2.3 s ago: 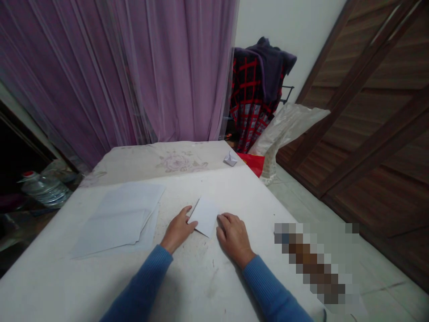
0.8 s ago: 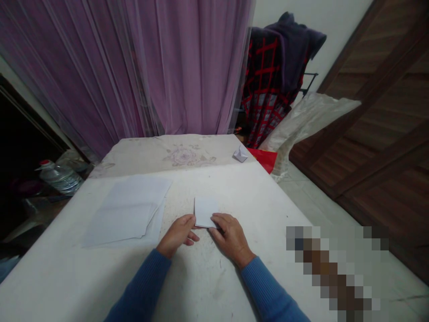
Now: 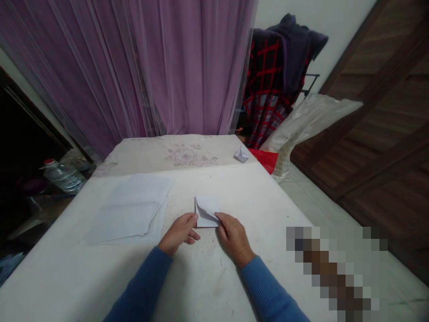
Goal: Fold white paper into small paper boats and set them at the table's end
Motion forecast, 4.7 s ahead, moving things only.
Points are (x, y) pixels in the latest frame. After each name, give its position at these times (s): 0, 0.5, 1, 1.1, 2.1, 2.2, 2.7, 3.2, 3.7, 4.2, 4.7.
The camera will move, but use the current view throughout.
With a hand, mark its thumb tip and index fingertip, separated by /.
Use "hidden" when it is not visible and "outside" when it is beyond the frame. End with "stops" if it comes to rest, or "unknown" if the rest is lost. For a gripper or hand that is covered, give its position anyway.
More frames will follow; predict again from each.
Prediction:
folded white paper: (206, 211) (208, 214) (221, 215) (221, 218) (222, 214) (223, 213) (224, 210) (229, 209) stops
left hand: (200, 214)/(201, 218) (205, 224)/(193, 206) (208, 229)/(206, 217) (209, 230)/(208, 222) (204, 238)/(220, 229) (208, 237)/(222, 229) (221, 232)/(225, 230) (220, 218)/(216, 220) (220, 212)/(217, 210) (221, 212)/(217, 206) (217, 210)/(218, 206)
right hand: (222, 224)/(213, 215) (224, 222)/(222, 208) (240, 214)/(248, 202) (242, 214)/(253, 199) (241, 220)/(234, 217) (242, 220)/(235, 217) (239, 232)/(235, 225) (237, 227)/(235, 226) (237, 225)/(235, 223) (235, 227)/(228, 221) (234, 226)/(228, 222)

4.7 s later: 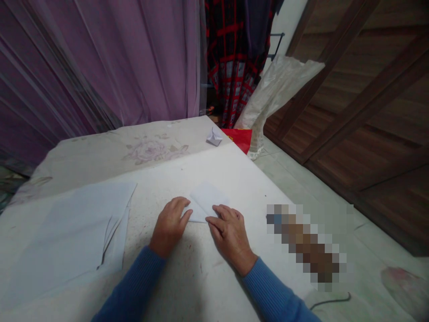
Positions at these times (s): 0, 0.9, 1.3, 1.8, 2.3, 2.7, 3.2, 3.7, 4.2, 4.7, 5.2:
folded white paper: (206, 201) (199, 205) stops
left hand: (191, 210)/(192, 205) (209, 240)/(207, 218) (210, 240)/(206, 217) (210, 240)/(207, 218) (206, 236)/(207, 217) stops
right hand: (212, 223)/(205, 220) (220, 222)/(214, 219) (220, 223)/(215, 223) (220, 225)/(214, 221) (218, 225)/(210, 218) (216, 227)/(208, 222) (221, 231)/(213, 227) (218, 232)/(209, 223) stops

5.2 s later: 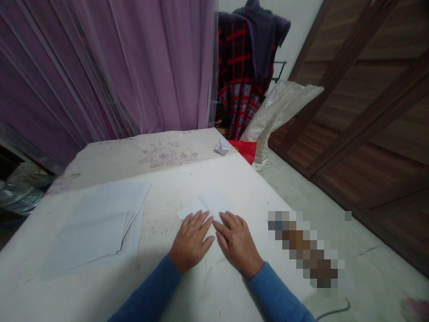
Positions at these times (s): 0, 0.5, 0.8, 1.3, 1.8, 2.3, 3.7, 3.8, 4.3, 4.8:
left hand: (211, 236)/(213, 219) (210, 241)/(214, 221) (210, 240)/(215, 223) (208, 240)/(211, 224) (197, 239)/(202, 223) (188, 237)/(193, 222) (192, 237)/(195, 222) (191, 236)/(196, 222) (190, 235)/(195, 221) (185, 233)/(188, 222)
right hand: (220, 232)/(212, 222) (220, 232)/(213, 222) (221, 232)/(214, 223) (221, 232)/(215, 223) (221, 232)/(214, 223) (221, 232)/(215, 223) (201, 237)/(194, 231) (199, 234)/(193, 226) (196, 235)/(194, 223) (213, 236)/(211, 228)

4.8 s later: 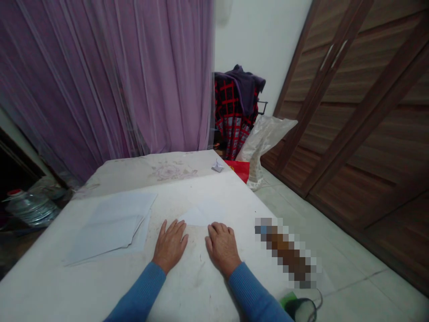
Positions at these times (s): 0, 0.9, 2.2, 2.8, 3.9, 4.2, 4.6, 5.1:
left hand: (185, 234)/(188, 225) (185, 237)/(192, 228) (206, 232)/(208, 227) (204, 229)/(203, 228) (196, 234)/(197, 234) (195, 233)/(196, 236) (192, 233)/(196, 233) (192, 237)/(199, 231)
right hand: (208, 237)/(207, 230) (215, 238)/(212, 236) (224, 234)/(215, 221) (217, 232)/(210, 228) (210, 228)/(209, 230) (209, 226)/(209, 226) (209, 225)/(209, 218) (208, 226)/(209, 217)

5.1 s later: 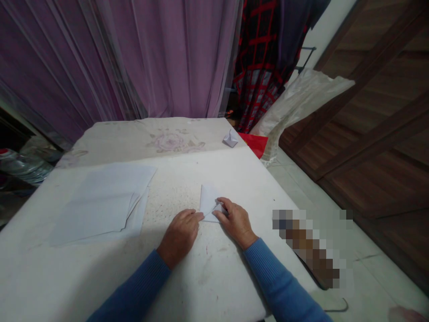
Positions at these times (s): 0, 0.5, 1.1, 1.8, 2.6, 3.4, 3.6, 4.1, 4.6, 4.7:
left hand: (196, 224)/(205, 217) (202, 230)/(208, 219) (203, 231)/(210, 218) (201, 230)/(208, 219) (203, 229)/(209, 219) (191, 227)/(201, 218) (190, 226)/(200, 219) (188, 226)/(203, 219) (193, 225)/(207, 214) (199, 222)/(209, 212)
right hand: (216, 211)/(217, 200) (217, 209)/(218, 198) (225, 206)/(224, 198) (225, 207)/(224, 198) (213, 228)/(209, 219) stops

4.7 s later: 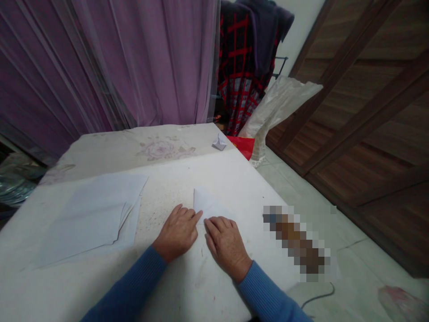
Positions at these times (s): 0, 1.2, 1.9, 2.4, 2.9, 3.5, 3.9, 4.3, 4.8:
folded white paper: (206, 207) (214, 208) (211, 204) (208, 202) (203, 199) (197, 196) stops
left hand: (193, 226)/(203, 215) (204, 214)/(213, 203) (200, 216)/(211, 210) (204, 222)/(210, 212) (207, 219)/(207, 210) (211, 216)/(208, 203) stops
right hand: (208, 234)/(203, 222) (208, 234)/(203, 221) (209, 234)/(204, 223) (212, 233)/(206, 223) (215, 212)/(212, 211) (215, 199)/(209, 195) (213, 199)/(208, 193) (213, 199)/(208, 192) (212, 199)/(206, 196)

